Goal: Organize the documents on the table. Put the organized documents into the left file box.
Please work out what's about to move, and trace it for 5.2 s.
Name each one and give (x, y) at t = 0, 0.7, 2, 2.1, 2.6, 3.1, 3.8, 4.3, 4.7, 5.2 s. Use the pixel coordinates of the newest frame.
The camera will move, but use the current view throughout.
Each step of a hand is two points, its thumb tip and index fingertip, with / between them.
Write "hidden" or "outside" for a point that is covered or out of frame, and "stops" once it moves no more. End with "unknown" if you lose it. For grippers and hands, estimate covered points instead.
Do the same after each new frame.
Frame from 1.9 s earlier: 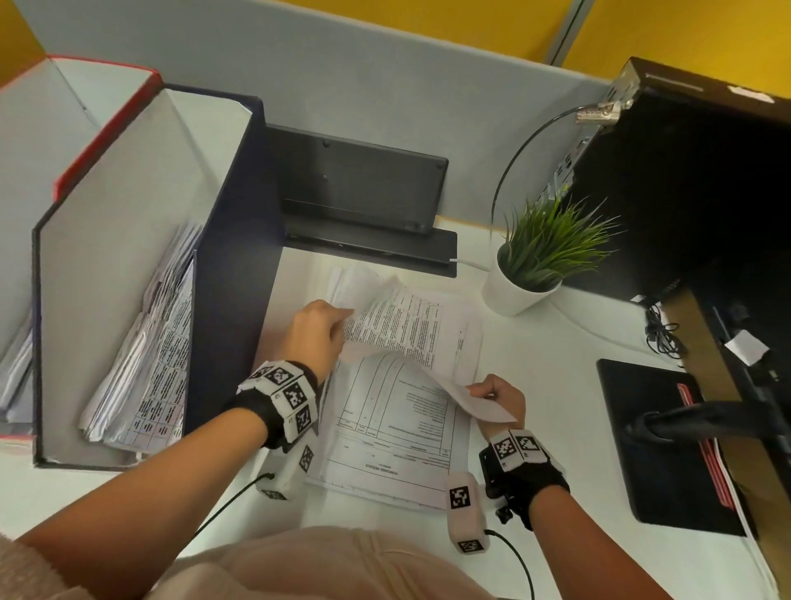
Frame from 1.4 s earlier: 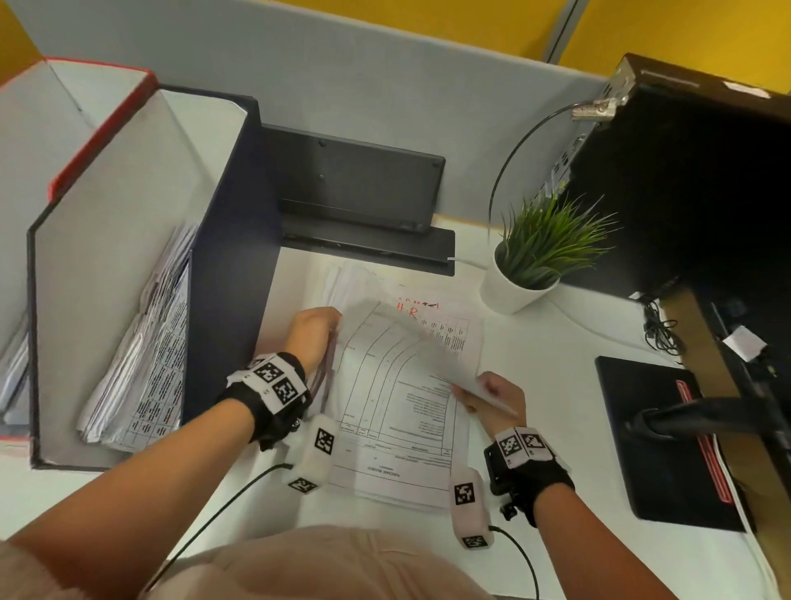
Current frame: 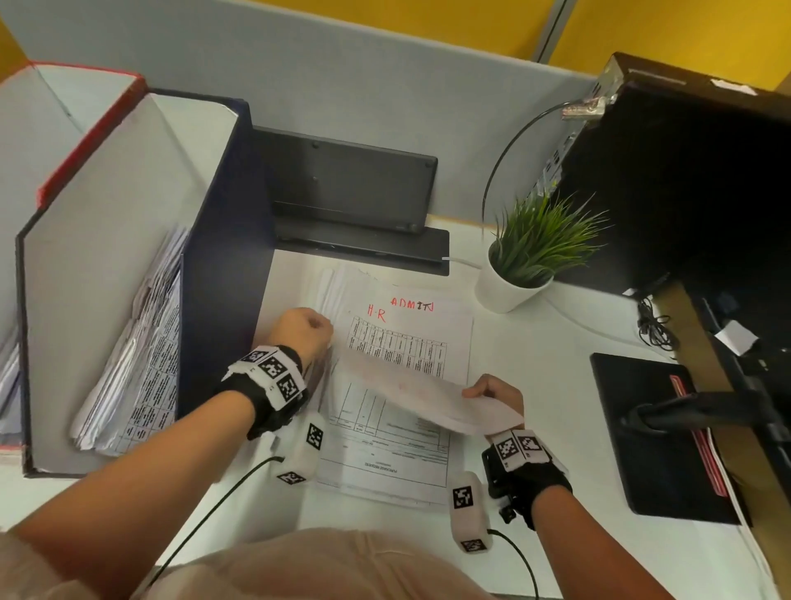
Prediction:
bundle of printed forms marked HR: (398, 411) (403, 408) (404, 412) (405, 413) (406, 409) (413, 370) (455, 315) (396, 271) (47, 181) outside
left hand: (329, 324)/(332, 328) (341, 335)/(326, 352) (352, 346)/(334, 350) (346, 343)/(334, 352) (335, 350)/(350, 352) (342, 293)/(365, 309) (360, 332)/(368, 327) (326, 281)/(300, 198) outside outside
right hand: (473, 398)/(481, 400) (468, 395)/(467, 392) (470, 397)/(478, 396) (469, 394)/(478, 396) (475, 400)/(475, 396) (473, 341)/(471, 338) (457, 334)/(478, 315) (441, 296)/(460, 268) (395, 318)/(411, 280) (438, 395)/(458, 365)

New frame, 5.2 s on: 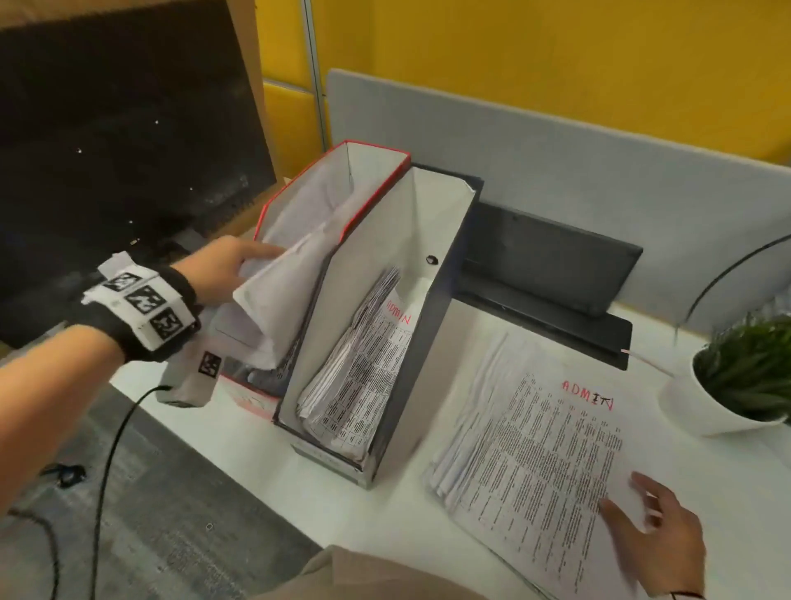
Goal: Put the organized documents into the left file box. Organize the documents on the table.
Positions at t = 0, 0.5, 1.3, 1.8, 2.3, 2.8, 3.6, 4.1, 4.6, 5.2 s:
bundle of printed forms marked HR: (284, 278) (299, 309) (283, 327) (272, 339) stops
bundle of printed sheets marked ADMIN in red and black: (550, 476) (550, 476) (550, 476) (550, 476) (598, 471) (616, 479) (621, 477) (623, 476) (621, 486) (637, 478)
left hand: (270, 288)/(285, 259) (279, 328)/(285, 300) (404, 215)/(430, 204) (510, 396)/(492, 386) (508, 385)/(500, 401) (491, 375)/(513, 389) (507, 380)/(516, 377) (498, 378)/(516, 387) (514, 403)/(489, 399) (496, 387)/(516, 391)
right hand: (598, 500)/(629, 476) (592, 511)/(623, 480) (596, 511)/(621, 477) (594, 510)/(618, 475) (590, 510)/(621, 464) (618, 502)/(626, 498) (636, 513)/(653, 519) (626, 503)/(633, 508) (628, 509)/(647, 522) (630, 499)/(659, 500)

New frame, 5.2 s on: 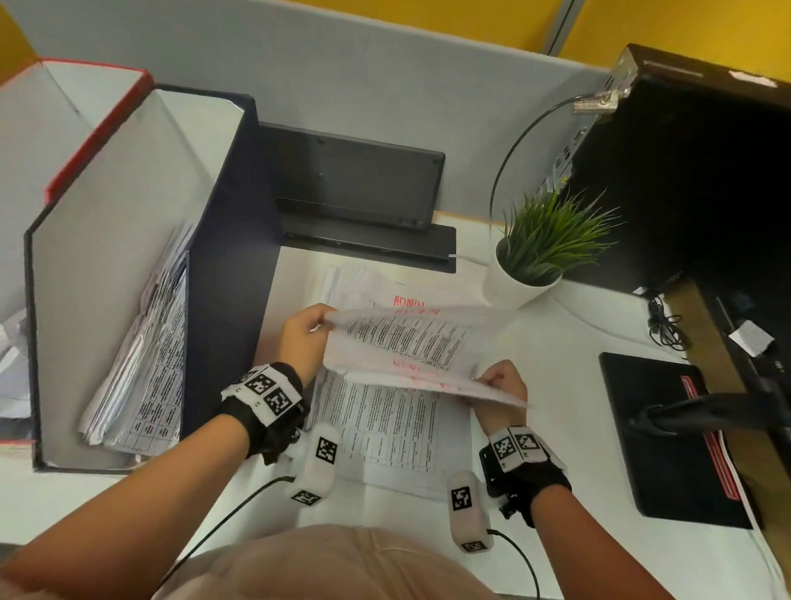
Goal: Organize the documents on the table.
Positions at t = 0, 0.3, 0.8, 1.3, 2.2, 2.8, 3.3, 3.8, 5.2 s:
bundle of printed sheets marked ADMIN in red and black: (402, 390) (406, 390) (407, 401) (403, 396) (410, 400) (403, 397) (404, 392) (415, 347) (373, 250)
left hand: (329, 328)/(348, 326) (342, 335)/(355, 337) (354, 342)/(336, 344) (334, 319)/(347, 315) (359, 328)/(337, 336) (331, 339)/(331, 342) (327, 334)/(331, 332) (373, 318)/(367, 308) (290, 243)/(291, 233)
right hand: (465, 383)/(483, 376) (464, 387)/(462, 377) (473, 395)/(486, 402) (473, 393)/(472, 394) (466, 396)/(474, 393) (464, 380)/(469, 371) (457, 382)/(484, 354) (468, 344)/(480, 337) (420, 289)/(447, 261)

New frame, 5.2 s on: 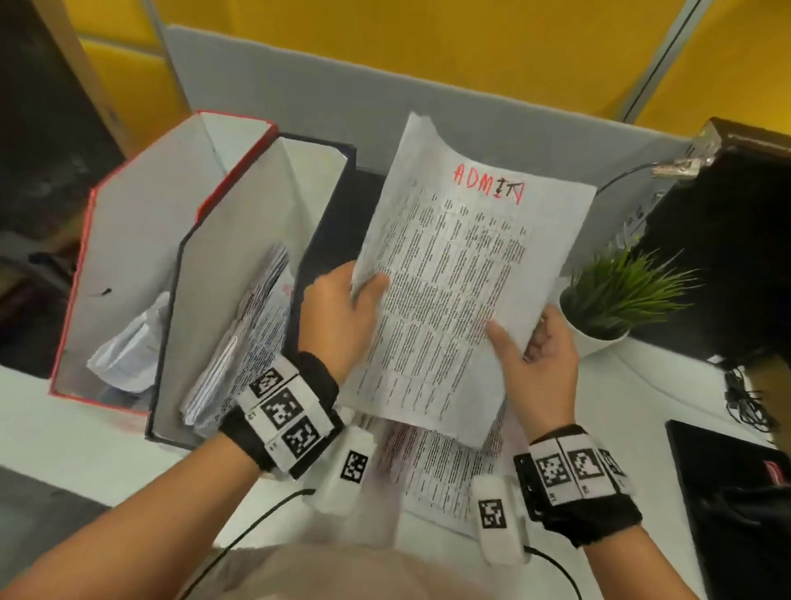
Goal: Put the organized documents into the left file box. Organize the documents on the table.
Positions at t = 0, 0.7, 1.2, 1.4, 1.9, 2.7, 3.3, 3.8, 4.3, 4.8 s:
bundle of printed sheets marked ADMIN in red and black: (455, 285) (273, 256) (273, 342) (270, 349) (268, 357) stops
bundle of printed sheets marked HR in black and red: (439, 468) (439, 468) (439, 468) (439, 468) (439, 468) (455, 420) (454, 421) (460, 431) (474, 410) (466, 430)
left hand: (380, 271)/(380, 262) (233, 262)/(167, 142) (260, 330)/(276, 299) (266, 337)/(279, 298) (409, 287)/(421, 273) (406, 349)/(410, 344) (389, 330)/(390, 349) (404, 355)/(394, 371) (403, 347)/(429, 341) (410, 362)/(385, 368)
right hand: (490, 326)/(520, 302) (487, 421)/(516, 393) (485, 437)/(508, 402) (484, 438)/(507, 401) (485, 435)/(505, 398) (484, 436)/(500, 389) (523, 434)/(521, 432) (519, 428)/(520, 422) (508, 408)/(536, 390) (522, 435)/(537, 443)

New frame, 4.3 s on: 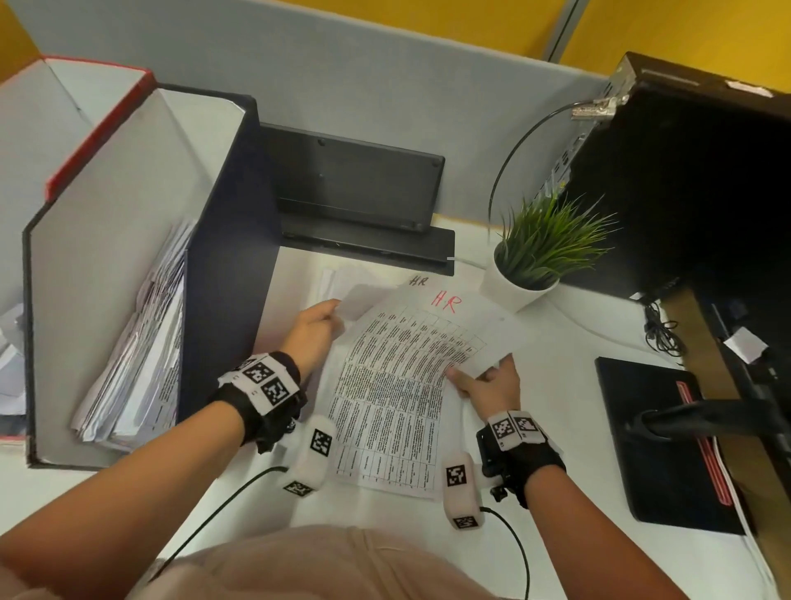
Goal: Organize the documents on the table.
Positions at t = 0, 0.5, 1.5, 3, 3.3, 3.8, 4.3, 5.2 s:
bundle of printed sheets marked HR in black and red: (402, 384) (398, 403) (400, 391) (397, 394) (400, 388) (403, 401) (401, 398) (412, 347)
left hand: (337, 322)/(363, 313) (348, 336)/(322, 345) (332, 331)/(350, 332) (322, 332)/(330, 333) (325, 329)/(337, 333) (349, 341)/(321, 346) (341, 332)/(344, 334) (376, 338)/(371, 312)
right hand: (449, 369)/(476, 348) (464, 393)/(478, 399) (450, 377)/(472, 358) (446, 379)/(475, 360) (446, 374)/(459, 367) (467, 391)/(481, 397) (470, 387)/(471, 383) (472, 327)/(477, 322)

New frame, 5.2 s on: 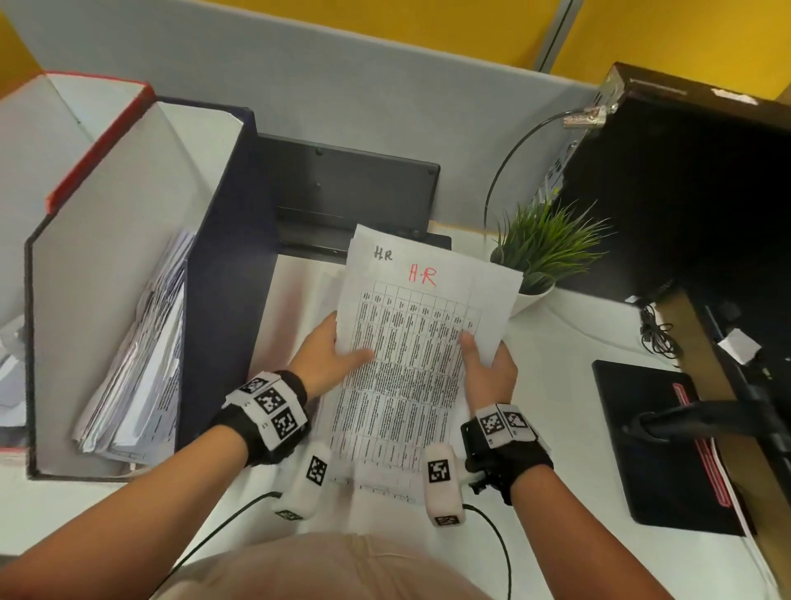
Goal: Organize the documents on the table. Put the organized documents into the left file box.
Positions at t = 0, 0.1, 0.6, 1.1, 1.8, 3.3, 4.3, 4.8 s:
bundle of printed sheets marked HR in black and red: (410, 353) (416, 334) (412, 306) (398, 267) outside (4, 387) stops
printed sheet marked ADMIN in red: hidden hidden (375, 418) (375, 418) (375, 418) (375, 418) (375, 418) (386, 400)
left hand: (374, 345)/(369, 318) (367, 337)/(364, 305) (362, 319)/(357, 301) (345, 293)/(344, 287) outside (82, 162)/(96, 146) (345, 340)/(334, 348) (332, 334)/(342, 335)
right hand: (469, 332)/(474, 327) (474, 318)/(480, 310) (451, 315)/(465, 302) (431, 305)/(449, 286) (424, 378)/(439, 353) (424, 413)/(438, 371) (418, 412)/(441, 365) (425, 389)/(475, 345)

